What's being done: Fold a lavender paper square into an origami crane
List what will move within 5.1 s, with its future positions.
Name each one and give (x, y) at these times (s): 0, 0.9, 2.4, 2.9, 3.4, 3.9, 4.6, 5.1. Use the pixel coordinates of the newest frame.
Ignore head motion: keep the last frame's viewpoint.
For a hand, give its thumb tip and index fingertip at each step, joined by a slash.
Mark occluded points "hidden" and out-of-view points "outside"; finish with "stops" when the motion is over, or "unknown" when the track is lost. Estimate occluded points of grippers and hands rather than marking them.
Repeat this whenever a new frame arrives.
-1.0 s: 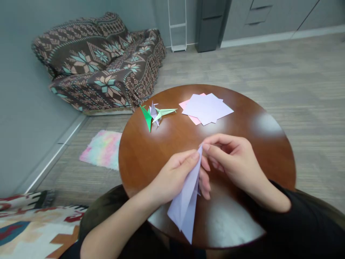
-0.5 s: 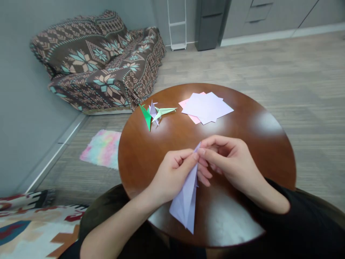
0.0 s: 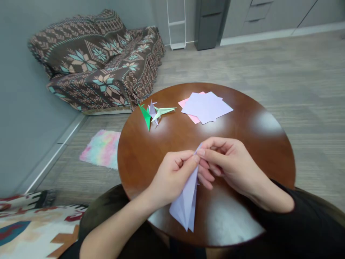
partly folded lavender paper: (187, 196) (187, 199) (187, 200) (190, 198) (190, 197) (192, 195) (192, 195) (178, 197)
right hand: (193, 155)/(200, 157) (201, 144)/(205, 150) (197, 149)/(204, 160) (202, 143)/(209, 154) (203, 143)/(208, 153) (193, 160)/(206, 162) (194, 154)/(205, 161) (198, 150)/(206, 158)

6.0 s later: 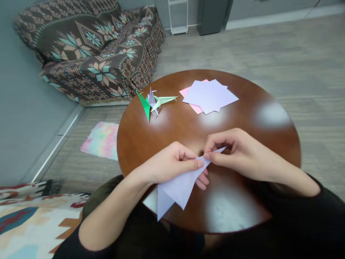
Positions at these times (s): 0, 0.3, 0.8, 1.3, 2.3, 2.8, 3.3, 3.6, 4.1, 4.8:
partly folded lavender paper: (181, 183) (179, 182) (180, 182) (182, 185) (178, 180) (185, 168) (223, 175) (219, 175) (218, 180) (216, 178)
left hand: (210, 165)/(208, 177) (206, 168)/(205, 180) (205, 172)/(203, 183) (205, 176)/(206, 189) (203, 166)/(204, 177) (202, 144)/(204, 153) (206, 145)/(204, 153) (197, 140)/(194, 150) (190, 134)/(184, 139) (205, 151)/(194, 156)
right hand: (207, 159)/(210, 166) (213, 160)/(214, 167) (210, 163)/(211, 168) (203, 167)/(206, 173) (217, 157)/(217, 161) (208, 136)/(211, 143) (200, 145)/(202, 151) (198, 147)/(199, 155) (195, 153)/(200, 160) (200, 142)/(203, 147)

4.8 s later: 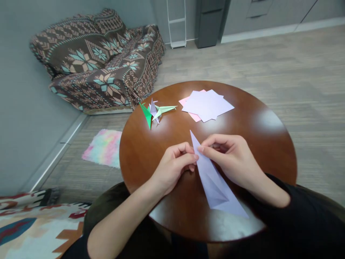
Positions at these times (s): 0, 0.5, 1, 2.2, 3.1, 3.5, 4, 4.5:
partly folded lavender paper: (214, 183) (209, 167) (198, 154) (185, 142) (184, 139) (187, 138) (188, 138) (182, 138)
left hand: (203, 158)/(193, 162) (214, 168)/(204, 151) (196, 145)/(188, 134) (182, 135)/(180, 131) (181, 137)/(166, 117) (182, 142)/(180, 124) (190, 165)/(194, 141) (178, 135)/(174, 146)
right hand: (198, 149)/(201, 154) (197, 148)/(199, 153) (202, 143)/(205, 142) (200, 144)/(200, 124) (197, 158)/(196, 142) (202, 153)/(195, 144) (205, 150)/(195, 140) (201, 143)/(200, 144)

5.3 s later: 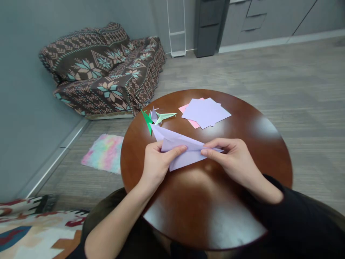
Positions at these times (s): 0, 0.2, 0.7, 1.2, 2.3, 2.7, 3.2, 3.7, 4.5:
partly folded lavender paper: (184, 149) (185, 149) (190, 149) (187, 152) (192, 166) (188, 170) (193, 167) stops
left hand: (185, 149)/(180, 150) (185, 149)/(180, 149) (189, 148)/(158, 121) (175, 143)/(174, 143) (193, 167)/(191, 160) (195, 167)/(188, 169) (202, 165)/(189, 163) (199, 168)/(189, 159) (199, 168)/(193, 161)
right hand: (199, 152)/(202, 155) (198, 153)/(204, 158) (207, 143)/(216, 133) (205, 145)/(216, 141) (202, 158)/(210, 159) (203, 159)/(211, 161) (202, 156)/(203, 158) (202, 158)/(206, 164) (203, 156)/(206, 163)

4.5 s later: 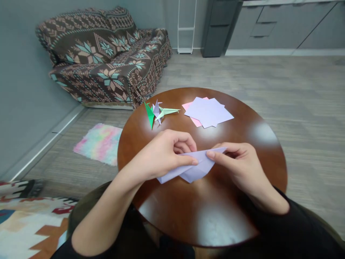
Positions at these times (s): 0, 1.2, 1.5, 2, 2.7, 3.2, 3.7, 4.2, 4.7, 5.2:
partly folded lavender paper: (195, 165) (196, 165) (195, 165) (193, 165) (194, 163) (192, 162) (195, 169) (195, 172) (188, 148) (197, 118)
left hand: (201, 165)/(196, 158) (202, 163)/(198, 161) (204, 164)/(198, 162) (201, 162)/(197, 162) (202, 160)/(199, 160) (198, 160)/(196, 161) (202, 170)/(198, 168) (203, 171)/(197, 168) (181, 134)/(179, 121) (215, 142)/(220, 142)
right hand: (206, 154)/(208, 161) (208, 152)/(212, 160) (208, 152)/(213, 161) (211, 148)/(216, 154) (214, 146)/(214, 149) (217, 146)/(218, 150) (205, 165)/(210, 170) (205, 171)/(211, 175) (205, 158)/(206, 163) (210, 146)/(209, 151)

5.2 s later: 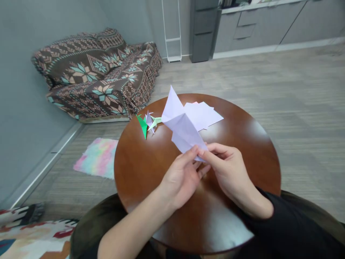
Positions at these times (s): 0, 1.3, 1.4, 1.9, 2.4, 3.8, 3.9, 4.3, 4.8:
partly folded lavender paper: (182, 126) (177, 134) (178, 134) (184, 133) (186, 133) (181, 135) (181, 136) (173, 131) (173, 132)
left hand: (200, 147)/(207, 146) (195, 145)/(191, 142) (197, 146)/(192, 143) (198, 149)/(196, 147) (196, 149)/(193, 146) (198, 148)/(193, 147) (200, 150)/(195, 149) (187, 141)/(182, 139) (184, 140)/(182, 137)
right hand: (197, 151)/(197, 156) (192, 157)/(194, 164) (192, 157)/(194, 163) (195, 153)/(196, 157) (195, 155)/(196, 158) (194, 157)/(197, 163) (194, 156)/(197, 163) (195, 160)/(196, 165) (199, 151)/(198, 156)

